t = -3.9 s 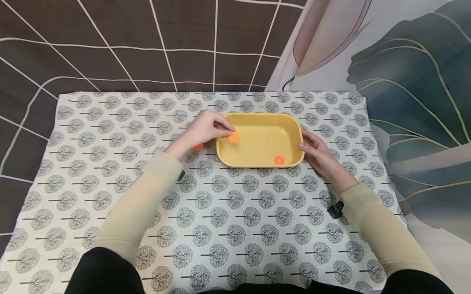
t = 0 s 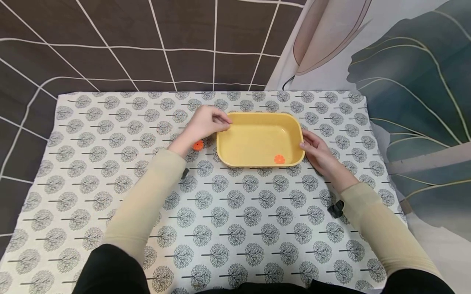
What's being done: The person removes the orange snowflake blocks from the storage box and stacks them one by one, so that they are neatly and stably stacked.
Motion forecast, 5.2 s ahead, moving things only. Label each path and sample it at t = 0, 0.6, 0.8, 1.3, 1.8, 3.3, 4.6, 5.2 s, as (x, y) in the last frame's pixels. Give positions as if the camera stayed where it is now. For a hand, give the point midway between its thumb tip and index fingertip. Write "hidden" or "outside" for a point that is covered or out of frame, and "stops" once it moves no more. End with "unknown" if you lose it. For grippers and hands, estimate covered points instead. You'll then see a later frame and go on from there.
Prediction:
orange snowflake block: (280, 159) (280, 159) (280, 159) (280, 159) (280, 159) (278, 158) (258, 142) (232, 133)
left hand: (232, 124) (260, 136) (266, 139) (277, 149) (282, 155) (282, 159) (262, 138) (233, 128)

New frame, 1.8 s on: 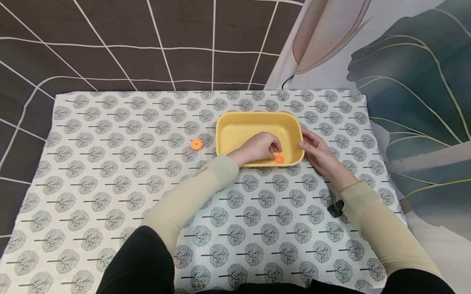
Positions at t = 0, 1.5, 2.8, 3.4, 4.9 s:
orange snowflake block: (280, 159) (277, 157) (258, 141) (231, 133) (196, 143)
left hand: (282, 155) (281, 158) (262, 138) (232, 128) (195, 138)

